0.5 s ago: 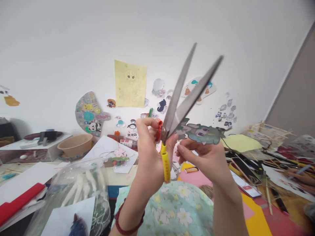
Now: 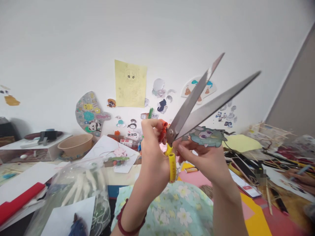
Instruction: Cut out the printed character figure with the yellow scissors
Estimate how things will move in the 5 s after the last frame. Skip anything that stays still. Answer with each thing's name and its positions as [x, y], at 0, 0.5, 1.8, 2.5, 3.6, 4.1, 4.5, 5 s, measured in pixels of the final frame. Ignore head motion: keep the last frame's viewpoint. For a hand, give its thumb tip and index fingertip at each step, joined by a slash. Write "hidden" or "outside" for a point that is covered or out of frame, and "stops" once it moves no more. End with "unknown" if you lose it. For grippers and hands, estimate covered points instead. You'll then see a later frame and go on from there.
large scissors with yellow and red handles: [171, 134] [169, 134] [173, 135] [169, 134] [172, 136] [165, 132] [163, 128] [161, 126]
printed green character paper figure: [205, 136] [205, 137] [205, 137] [204, 134] [205, 139] [199, 134] stops
left hand: [182, 138]/[165, 133] [183, 137]/[165, 132] [179, 138]/[166, 134] [178, 139]/[164, 131] [178, 140]/[166, 134] [178, 136]/[161, 130] [181, 137]/[160, 131] [181, 138]/[157, 132]
right hand: [176, 145]/[181, 151] [174, 147]/[177, 147] [176, 145]/[178, 148] [175, 147]/[181, 152] [176, 150]/[179, 152] [179, 146]/[182, 146] [181, 143]/[186, 154] [182, 148]/[186, 149]

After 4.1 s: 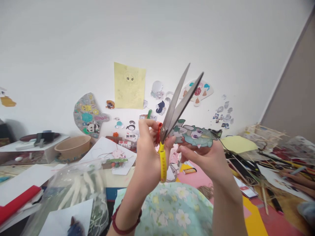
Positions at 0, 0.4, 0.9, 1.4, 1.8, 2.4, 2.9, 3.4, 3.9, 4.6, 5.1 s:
large scissors with yellow and red handles: [163, 134] [161, 129] [160, 127] [159, 128] [158, 129] [170, 133] [173, 132] [185, 140] [188, 142] [188, 144] [189, 145]
printed green character paper figure: [196, 135] [195, 137] [195, 137] [195, 136] [191, 139] [193, 144] [188, 151] [217, 140] [215, 146] [211, 152] [211, 153]
left hand: [176, 137]/[159, 131] [179, 138]/[158, 132] [179, 139]/[155, 133] [179, 138]/[155, 133] [174, 139]/[154, 133] [179, 143]/[162, 136] [178, 139]/[161, 133] [192, 152]/[172, 134] [196, 154]/[177, 137] [200, 156]/[174, 137] [201, 157]/[175, 138]
right hand: [177, 147]/[180, 147] [179, 144]/[184, 154] [180, 148]/[184, 150] [176, 151]/[179, 150] [200, 156]/[192, 127] [192, 139]/[195, 139] [183, 142]/[183, 144] [211, 130]/[210, 129] [210, 135]/[211, 133] [211, 138]/[211, 132] [212, 138]/[212, 135]

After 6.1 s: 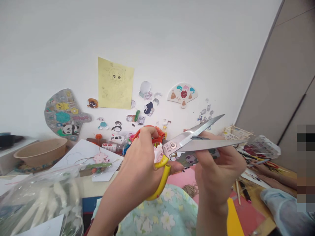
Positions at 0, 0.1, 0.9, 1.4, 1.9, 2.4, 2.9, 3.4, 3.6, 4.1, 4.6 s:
large scissors with yellow and red handles: [171, 146] [171, 146] [153, 133] [164, 142] [168, 146] [168, 146] [169, 146] [169, 146] [169, 146] [171, 145] [166, 141]
printed green character paper figure: [192, 157] [192, 157] [178, 156] [188, 152] [188, 153] [186, 153] [187, 154] [187, 154] [188, 154] [194, 147] [194, 149]
left hand: [173, 159]/[158, 139] [172, 159]/[158, 138] [173, 141]/[150, 134] [167, 155]/[150, 138] [176, 157]/[156, 142] [180, 159]/[156, 141] [176, 156]/[156, 142] [178, 158]/[156, 143] [176, 160]/[156, 142] stops
right hand: [193, 141]/[196, 136] [194, 141]/[198, 136] [173, 145]/[173, 149] [191, 137]/[191, 141] [189, 140]/[197, 127] [188, 140]/[196, 128] [189, 140]/[191, 138] [190, 140]/[191, 139] [191, 140]/[192, 140] [192, 141]/[194, 145] [198, 135]/[197, 141]

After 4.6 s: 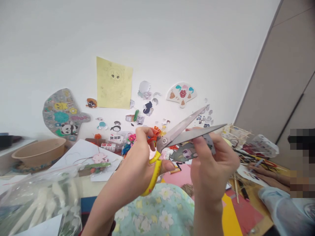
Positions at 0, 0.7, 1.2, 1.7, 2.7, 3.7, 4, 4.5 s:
large scissors with yellow and red handles: [163, 141] [147, 134] [143, 131] [145, 131] [170, 142] stops
printed green character paper figure: [190, 148] [175, 154] [169, 142] [184, 139] [196, 141] stops
left hand: [172, 159]/[155, 140] [164, 140]/[144, 134] [160, 135]/[137, 131] [160, 136]/[142, 131] [178, 149]/[161, 138] stops
right hand: [194, 134]/[193, 140] [165, 145]/[168, 149] [163, 141]/[164, 134] [171, 134]/[171, 133] [183, 135]/[181, 127] [182, 135]/[182, 128] [183, 135]/[183, 128] [183, 135]/[185, 130]

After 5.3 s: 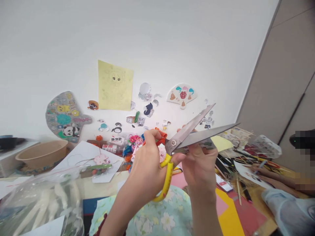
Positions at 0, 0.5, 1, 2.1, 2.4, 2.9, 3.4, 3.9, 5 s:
large scissors with yellow and red handles: [172, 144] [171, 145] [172, 147] [172, 151] [172, 151] [171, 152] [171, 151] [172, 148] [172, 153]
printed green character paper figure: [200, 144] [204, 145] [206, 147] [211, 155] [212, 155] [213, 156] [212, 155] [207, 151] [214, 157]
left hand: [180, 151]/[162, 140] [178, 152]/[159, 140] [179, 154]/[158, 140] [175, 162]/[158, 144] [177, 163]/[157, 145] [173, 161]/[157, 143] [172, 157]/[158, 144] [178, 155]/[157, 144] [172, 159]/[156, 148]
right hand: [184, 138]/[186, 131] [189, 139]/[192, 134] [194, 141]/[195, 137] [200, 151]/[200, 147] [199, 150]/[200, 148] [200, 151]/[199, 145] [199, 150]/[200, 145] [191, 143]/[192, 142] [200, 153]/[199, 152]

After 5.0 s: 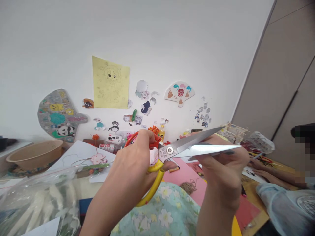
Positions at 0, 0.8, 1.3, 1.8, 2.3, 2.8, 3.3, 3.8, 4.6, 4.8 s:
large scissors with yellow and red handles: [168, 151] [167, 152] [166, 154] [165, 154] [165, 156] [164, 155] [157, 147] [149, 137] [151, 135] [151, 134]
printed green character paper figure: [210, 154] [211, 154] [210, 156] [210, 153] [210, 153] [210, 152] [199, 145] [180, 149] stops
left hand: [168, 157]/[152, 146] [165, 157]/[151, 146] [165, 158]/[150, 146] [161, 158]/[150, 149] [160, 160]/[148, 151] [159, 164]/[148, 151] unknown
right hand: [196, 150]/[195, 150] [197, 152]/[194, 154] [196, 155]/[197, 153] [195, 155]/[199, 153] [194, 157]/[196, 158] [193, 155]/[194, 153] [185, 144]/[186, 148] [170, 151]/[170, 156] stops

